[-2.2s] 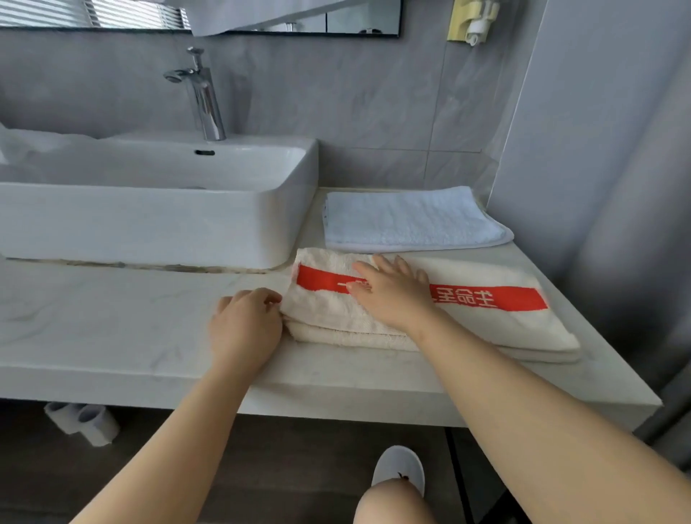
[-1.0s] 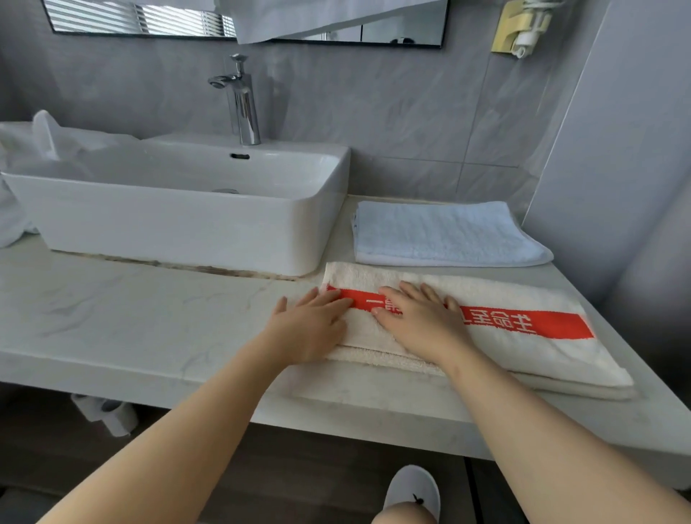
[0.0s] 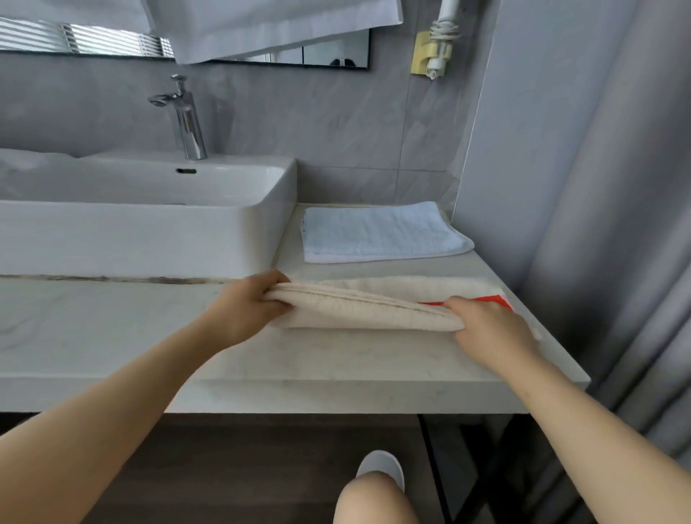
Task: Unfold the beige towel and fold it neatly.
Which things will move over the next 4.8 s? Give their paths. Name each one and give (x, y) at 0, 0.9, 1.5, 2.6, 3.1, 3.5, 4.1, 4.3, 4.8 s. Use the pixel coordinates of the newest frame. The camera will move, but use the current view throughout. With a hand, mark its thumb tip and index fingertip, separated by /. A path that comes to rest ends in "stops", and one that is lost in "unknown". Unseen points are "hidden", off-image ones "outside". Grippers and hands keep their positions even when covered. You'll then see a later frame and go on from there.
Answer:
beige towel with red stripe: (394, 305) (367, 323) (374, 323) (381, 256) (377, 210) (379, 224) (382, 224) (381, 230) (386, 240)
left hand: (289, 299)/(292, 295) (274, 293)/(256, 260) (351, 334)/(342, 298) (318, 233)/(308, 223) (327, 192)/(319, 185) (334, 204)/(310, 196) (322, 207)/(316, 185) (326, 225)/(324, 212) (350, 227)/(339, 193)
right hand: (461, 318)/(442, 312) (428, 290)/(433, 265) (394, 315)/(407, 289) (441, 254)/(455, 242) (422, 191)/(429, 181) (428, 207)/(441, 197) (442, 209)/(447, 194) (441, 225)/(445, 209) (442, 223)/(452, 224)

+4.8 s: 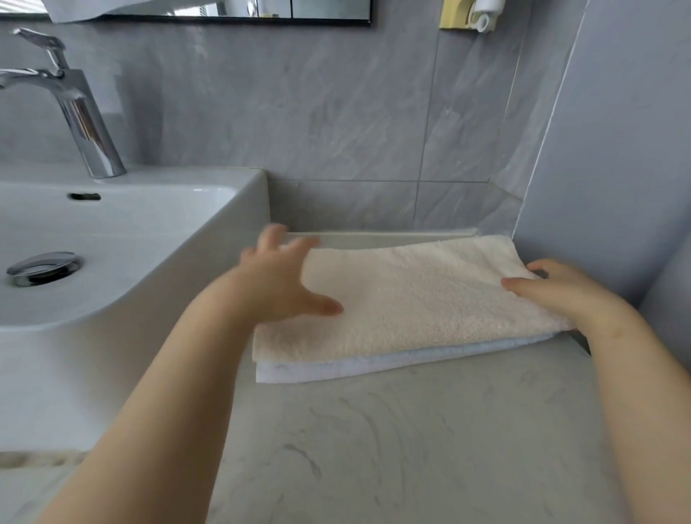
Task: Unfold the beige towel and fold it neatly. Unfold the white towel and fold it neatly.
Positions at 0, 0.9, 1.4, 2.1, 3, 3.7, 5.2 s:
beige towel with red stripe: (405, 300) (366, 248) (370, 243) (377, 245) (377, 245) (377, 245) hidden
light blue towel: (397, 360) (367, 292) (370, 280) (375, 285) (375, 285) (375, 285) hidden
left hand: (342, 309)/(323, 237) (333, 300)/(314, 271) (335, 301)/(321, 266) (298, 434)/(304, 402) outside outside outside
right hand: (501, 280)/(515, 277) (432, 282)/(424, 263) (419, 292)/(422, 258) (357, 427)/(360, 372) outside outside outside

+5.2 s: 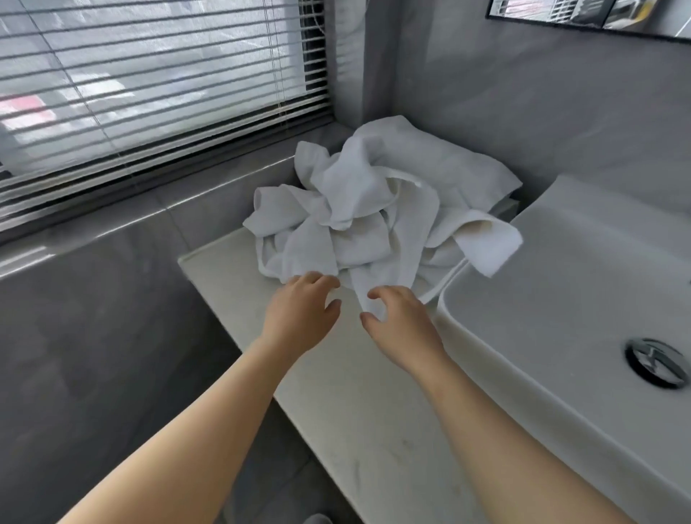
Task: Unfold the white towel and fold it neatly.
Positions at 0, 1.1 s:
left hand: (338, 292)/(337, 273) (312, 238)/(317, 244)
right hand: (364, 307)/(367, 285) (352, 262)/(366, 256)

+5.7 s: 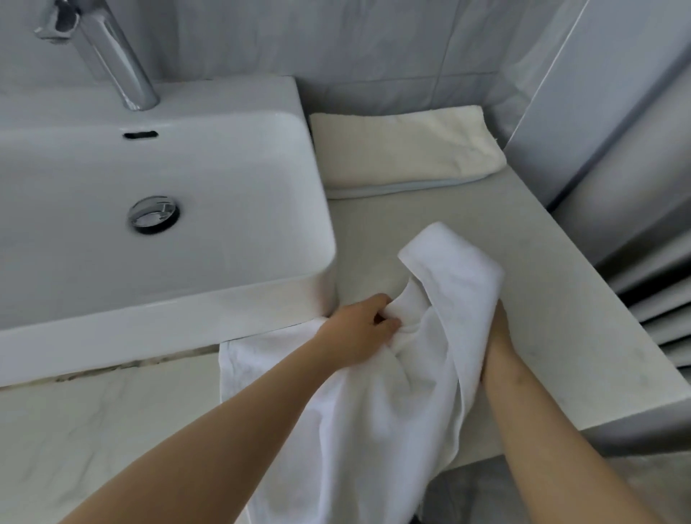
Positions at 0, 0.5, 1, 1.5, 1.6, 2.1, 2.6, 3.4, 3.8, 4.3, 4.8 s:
white towel: (378, 389) (432, 385) (429, 370) (414, 361) (411, 362) (411, 363) (413, 335) (428, 270) (420, 263) (426, 291) (447, 318)
left hand: (395, 316)/(391, 316) (419, 289)/(384, 267) (420, 297)/(391, 243) (378, 256)/(371, 226) (383, 267)/(383, 257) (370, 259)/(377, 251) (387, 268)/(362, 251) (364, 213)/(338, 174) (357, 207)/(343, 181) (382, 241)/(375, 234) (383, 290)/(380, 275)
right hand: (469, 290)/(471, 287) (456, 297)/(476, 253) (472, 274)/(481, 242) (483, 264)/(495, 239) (483, 263)/(496, 237) (472, 265)/(478, 239) (483, 242)/(482, 244) (504, 181)/(501, 192) (498, 183)/(508, 173) (495, 240)/(498, 230) (505, 273)/(500, 256)

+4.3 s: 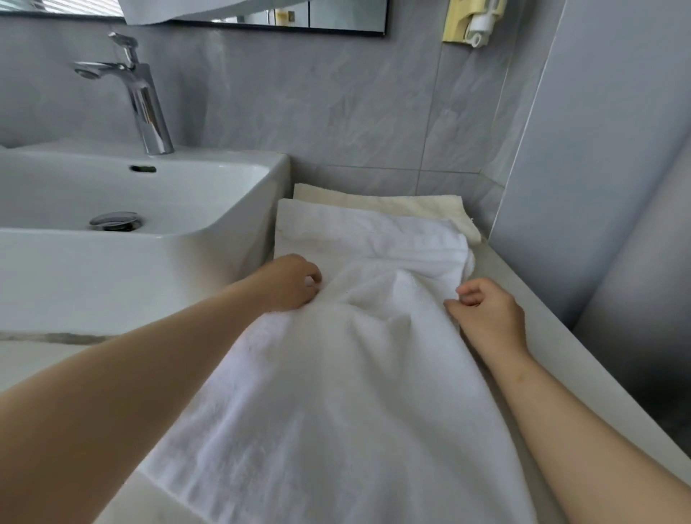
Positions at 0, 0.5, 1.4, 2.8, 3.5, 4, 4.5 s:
white towel: (362, 357) (368, 384) (368, 380) (383, 401) (379, 415) (370, 400) (361, 385)
left hand: (317, 283)/(317, 280) (277, 311)/(284, 299) (298, 335)/(300, 321) (362, 413)/(375, 348) (357, 405)/(365, 357) (335, 343)/(339, 358) (316, 371)/(324, 352)
right hand: (448, 299)/(453, 289) (454, 337)/(451, 316) (503, 334)/(485, 332) (427, 387)/(413, 367) (413, 487)/(384, 405) (390, 408)/(386, 388) (398, 469)/(386, 441)

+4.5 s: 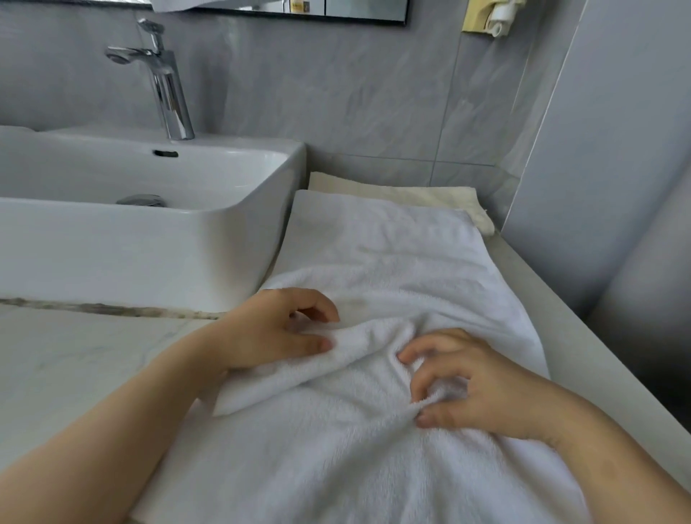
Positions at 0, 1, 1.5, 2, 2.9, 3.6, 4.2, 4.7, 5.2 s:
white towel: (378, 357) (402, 301) (413, 278) (401, 278) (389, 264) (399, 267) (409, 307) (424, 335) (429, 336)
left hand: (334, 344)/(343, 326) (362, 305)/(355, 316) (365, 332)/(379, 294) (306, 268)/(316, 280) (320, 287)/(315, 253) (307, 265)/(294, 196) (294, 264)/(280, 275) (298, 271)/(296, 292) (291, 248)/(296, 271)

